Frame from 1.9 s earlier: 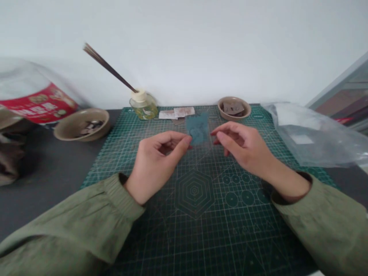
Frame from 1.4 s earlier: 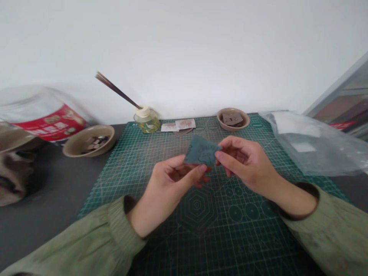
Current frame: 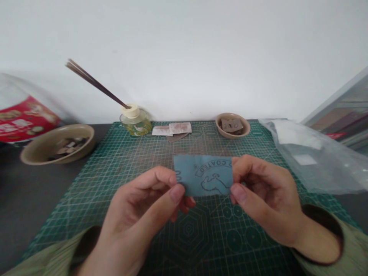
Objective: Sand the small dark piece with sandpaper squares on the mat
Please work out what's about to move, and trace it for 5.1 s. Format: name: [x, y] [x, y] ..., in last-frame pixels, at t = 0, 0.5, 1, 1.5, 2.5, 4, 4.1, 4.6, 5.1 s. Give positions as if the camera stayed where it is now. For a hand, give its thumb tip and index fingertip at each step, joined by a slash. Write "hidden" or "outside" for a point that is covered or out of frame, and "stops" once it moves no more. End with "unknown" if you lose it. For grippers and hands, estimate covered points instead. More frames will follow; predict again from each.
blue-backed gray sandpaper square: [203, 176] [205, 176] [205, 176] [205, 175] [204, 173] [196, 181] [196, 182] [202, 182] [203, 182]
small dark piece: hidden hidden hidden hidden hidden [213, 164] [210, 168] [205, 179] [206, 179]
left hand: [186, 185]/[184, 197] [187, 187]/[185, 195] [187, 185]/[186, 194] [187, 185]/[185, 195] [187, 184]/[185, 191] [205, 199]/[199, 169] [202, 196]/[201, 172] [199, 192]/[200, 178] [203, 191]/[204, 182]
right hand: [222, 188]/[233, 195] [223, 190]/[235, 199] [222, 194]/[236, 201] [221, 193]/[235, 199] [222, 191]/[235, 196] [217, 169]/[214, 161] [214, 174]/[212, 165] [211, 183]/[209, 177] [210, 182]/[209, 176]

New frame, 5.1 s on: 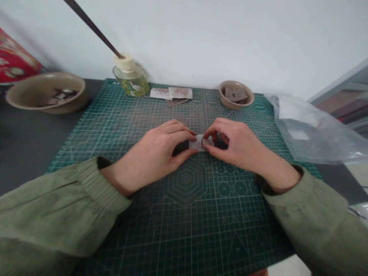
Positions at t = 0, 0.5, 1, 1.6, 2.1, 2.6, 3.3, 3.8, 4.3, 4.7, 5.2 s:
left hand: [199, 150]/[200, 145] [198, 150]/[200, 145] [200, 150]/[198, 148] [200, 150]/[199, 147] [198, 151]/[197, 146] [196, 150]/[198, 146] [193, 151]/[200, 145] [193, 149]/[198, 144] [200, 151]/[203, 129] [200, 151]/[202, 139] [199, 154]/[202, 141]
right hand: [207, 145]/[206, 140] [205, 145]/[206, 141] [202, 147]/[201, 143] [204, 146]/[203, 142] [206, 146]/[206, 143] [205, 147]/[205, 144] [201, 147]/[200, 143] [201, 148]/[200, 144] [202, 147]/[204, 135] [206, 156]/[206, 137] [208, 154]/[208, 138]

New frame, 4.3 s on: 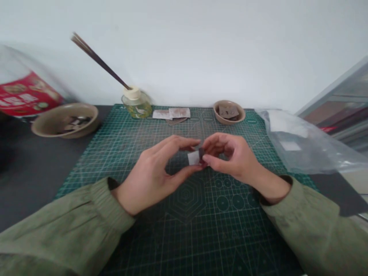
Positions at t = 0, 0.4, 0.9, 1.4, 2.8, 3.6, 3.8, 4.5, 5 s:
small dark piece: [201, 154] [199, 161] [199, 162] [198, 160] [204, 151] [201, 156] [201, 156] [196, 153] [192, 154]
left hand: [197, 167]/[199, 147] [197, 168]/[198, 157] [196, 171]/[198, 159] [194, 166]/[198, 158] [195, 168]/[198, 153] [192, 166]/[196, 156] [192, 166]/[197, 156] [196, 161]/[195, 153] [189, 158]/[194, 154]
right hand: [199, 163]/[201, 152] [202, 172]/[202, 155] [204, 170]/[203, 155] [201, 169]/[205, 151] [197, 158]/[203, 151] [204, 158]/[200, 155] [204, 158]/[201, 155] [201, 158]/[202, 152] [209, 145]/[211, 146]

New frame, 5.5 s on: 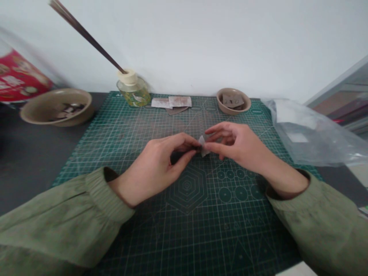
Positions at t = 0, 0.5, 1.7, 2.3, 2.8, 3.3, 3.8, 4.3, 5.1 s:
blue-backed gray sandpaper square: [204, 146] [202, 139] [206, 151] [211, 144] [211, 150] [208, 155] [205, 156] [210, 148] [216, 139]
small dark piece: [198, 149] [197, 148] [195, 152] [196, 158] [198, 161] [195, 157] [195, 157] [200, 159] [199, 164]
left hand: [196, 153]/[202, 148] [194, 149]/[200, 147] [191, 156]/[194, 152] [196, 161]/[198, 157] [199, 168]/[202, 159] [196, 160]/[195, 155] [195, 160]/[192, 158] [199, 164]/[198, 158] [202, 173]/[201, 171]
right hand: [204, 146]/[205, 136] [203, 142]/[205, 140] [198, 152]/[201, 147] [202, 141]/[209, 141] [200, 151]/[207, 147] [196, 155]/[206, 154] [194, 156]/[204, 155] [199, 146]/[209, 146] [205, 133]/[214, 136]

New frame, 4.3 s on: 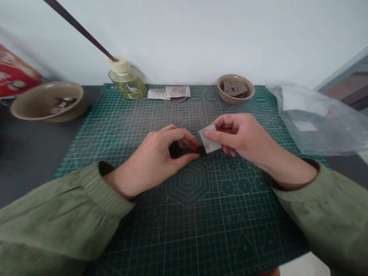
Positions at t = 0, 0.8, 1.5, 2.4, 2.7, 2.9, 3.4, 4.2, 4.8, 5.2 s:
blue-backed gray sandpaper square: [210, 139] [215, 128] [213, 132] [214, 131] [214, 131] [214, 132] [210, 138] [211, 138] stops
small dark piece: [201, 151] [199, 157] [197, 147] [196, 148] [198, 158] [197, 158] [194, 142] [198, 157] [197, 153] [197, 160]
left hand: [199, 157]/[198, 150] [203, 166]/[201, 164] [199, 154]/[197, 148] [196, 153]/[196, 149] [202, 165]/[202, 160] [200, 163]/[201, 156] [197, 146]/[198, 140] [201, 163]/[200, 155] [197, 154]/[196, 153] [202, 169]/[203, 157]
right hand: [198, 138]/[210, 138] [205, 123]/[214, 127] [201, 128]/[212, 130] [202, 127]/[212, 129] [202, 126]/[213, 129] [203, 127]/[212, 130] [198, 137]/[209, 136] [199, 136]/[210, 135] [201, 134]/[211, 133] [202, 133]/[211, 132]

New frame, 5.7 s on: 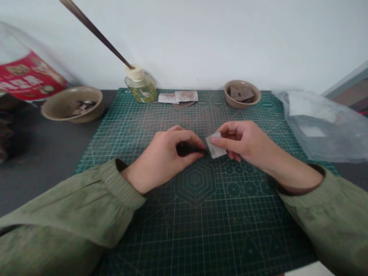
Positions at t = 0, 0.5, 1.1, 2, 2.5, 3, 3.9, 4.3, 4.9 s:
blue-backed gray sandpaper square: [216, 146] [212, 151] [213, 151] [213, 152] [211, 152] [211, 152] [216, 148] [213, 153] [213, 152]
right hand: [205, 143]/[215, 143] [200, 151]/[212, 149] [200, 153]/[211, 150] [203, 153]/[211, 152] [203, 151]/[211, 151] [201, 153]/[214, 150] [204, 148]/[212, 146] [200, 153]/[211, 153] [201, 152]/[213, 152]

